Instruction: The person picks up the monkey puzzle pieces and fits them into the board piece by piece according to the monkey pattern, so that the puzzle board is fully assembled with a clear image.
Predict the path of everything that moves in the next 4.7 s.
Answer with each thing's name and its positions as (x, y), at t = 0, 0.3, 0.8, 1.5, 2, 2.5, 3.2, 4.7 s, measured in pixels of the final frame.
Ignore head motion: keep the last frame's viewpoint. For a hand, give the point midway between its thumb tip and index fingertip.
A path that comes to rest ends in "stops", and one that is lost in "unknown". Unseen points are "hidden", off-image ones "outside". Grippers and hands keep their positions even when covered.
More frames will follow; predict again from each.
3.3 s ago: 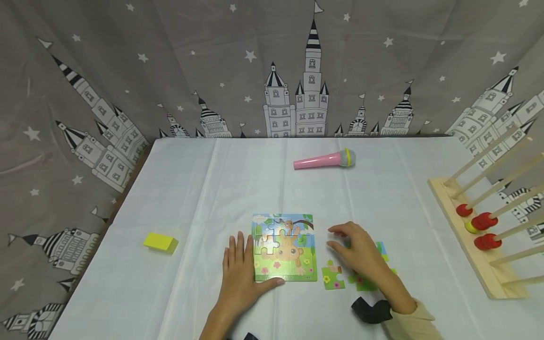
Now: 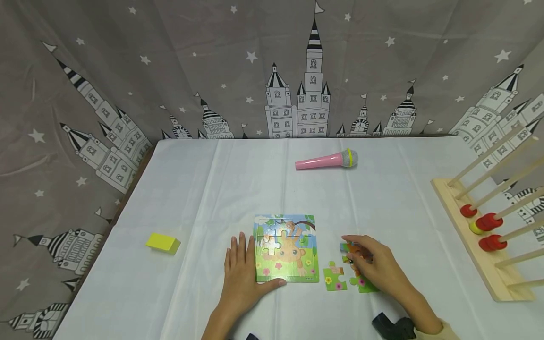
center monkey puzzle piece: (351, 254) (351, 254) (340, 254) (295, 240) (288, 239) (286, 244) stops
right hand: (335, 247) (334, 247) (324, 244) (279, 233) (272, 235) (272, 238) (271, 237) (269, 256)

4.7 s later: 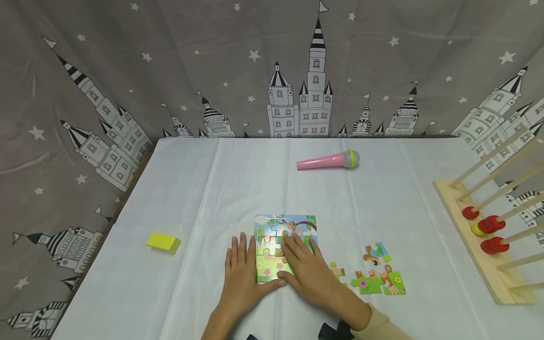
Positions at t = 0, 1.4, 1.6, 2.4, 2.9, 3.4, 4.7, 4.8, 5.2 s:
right hand: (270, 256) (304, 244) (335, 242) (373, 244) (366, 249) (364, 250) (358, 251) (357, 252) (354, 256)

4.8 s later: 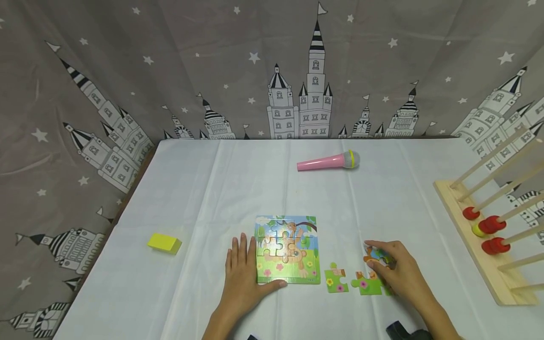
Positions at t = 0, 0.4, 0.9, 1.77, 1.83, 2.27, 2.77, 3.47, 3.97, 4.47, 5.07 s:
blue-green puzzle piece with monkey face: (378, 255) (378, 256) (379, 255) (328, 255) (323, 254) (305, 247) stops
right hand: (357, 253) (355, 257) (356, 257) (311, 253) (306, 252) (290, 243) (291, 238) (292, 242) (292, 245) (292, 245) (304, 258)

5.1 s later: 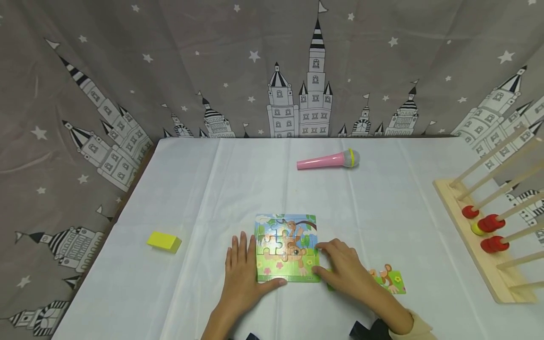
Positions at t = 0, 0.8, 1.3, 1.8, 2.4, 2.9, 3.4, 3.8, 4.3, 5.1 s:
green corner puzzle piece with flowers: hidden (336, 278) (335, 276) (336, 276) (333, 277) (332, 278) (332, 278) (331, 279) (302, 265) (268, 255)
right hand: (304, 257) (320, 273) (319, 273) (320, 273) (316, 274) (312, 280) (312, 281) (311, 280) (287, 264) (257, 246)

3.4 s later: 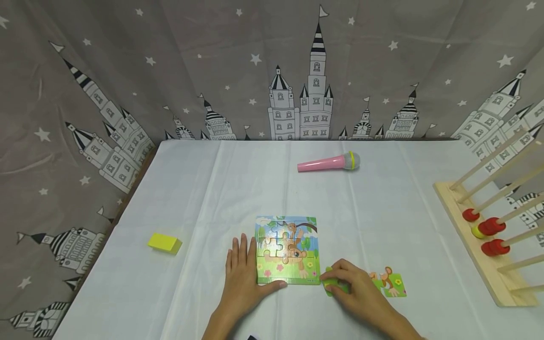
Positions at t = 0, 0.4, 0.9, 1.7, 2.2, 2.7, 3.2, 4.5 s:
green corner puzzle piece with flowers: (333, 280) (331, 281) (303, 267) (269, 257) (266, 268) stops
right hand: (313, 283) (311, 282) (288, 266) (257, 248) (253, 256) (252, 259) (252, 260) (297, 259)

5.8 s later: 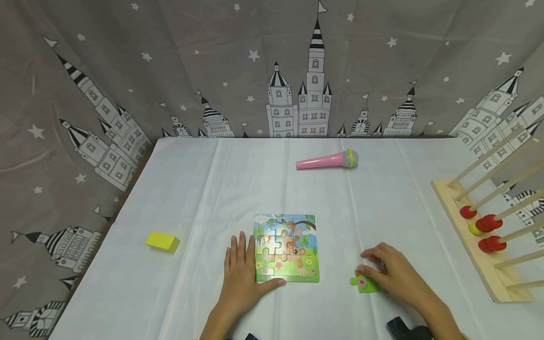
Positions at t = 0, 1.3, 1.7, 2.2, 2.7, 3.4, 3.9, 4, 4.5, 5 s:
green edge puzzle piece with pink flower: (366, 282) (368, 281) (371, 282) (370, 282) (357, 272) (299, 259) (283, 259) (282, 260) (282, 267) (283, 267)
right hand: (349, 263) (354, 280) (351, 279) (347, 282) (336, 270) (283, 254) (267, 254) (266, 255) (266, 262) (265, 262)

